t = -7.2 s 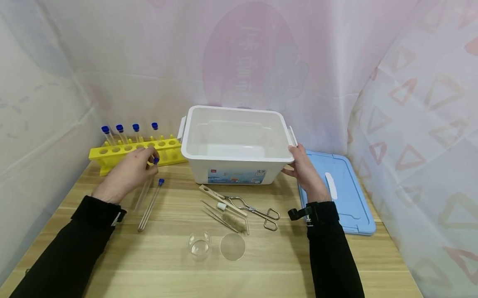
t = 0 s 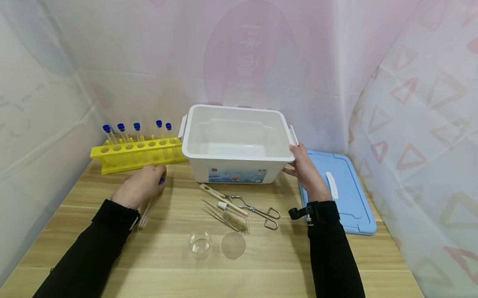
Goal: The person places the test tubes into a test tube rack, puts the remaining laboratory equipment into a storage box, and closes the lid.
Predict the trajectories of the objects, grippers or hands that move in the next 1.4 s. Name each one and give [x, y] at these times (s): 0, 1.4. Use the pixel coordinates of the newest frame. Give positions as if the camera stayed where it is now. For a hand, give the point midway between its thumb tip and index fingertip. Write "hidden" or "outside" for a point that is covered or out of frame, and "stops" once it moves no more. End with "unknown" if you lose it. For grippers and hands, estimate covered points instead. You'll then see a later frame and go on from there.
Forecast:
glass test tube with blue cap: [150, 205] [152, 168]
left hand: [160, 180] [155, 145]

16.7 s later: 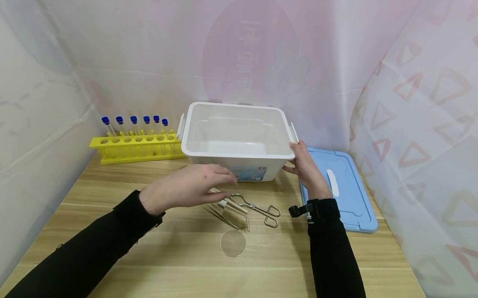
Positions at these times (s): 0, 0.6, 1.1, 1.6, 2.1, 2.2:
round clear glass dish: [233, 243] [233, 243] [233, 243] [233, 243] [236, 219] hidden
left hand: [226, 192] [230, 220] [231, 235] [231, 236] [231, 216] unknown

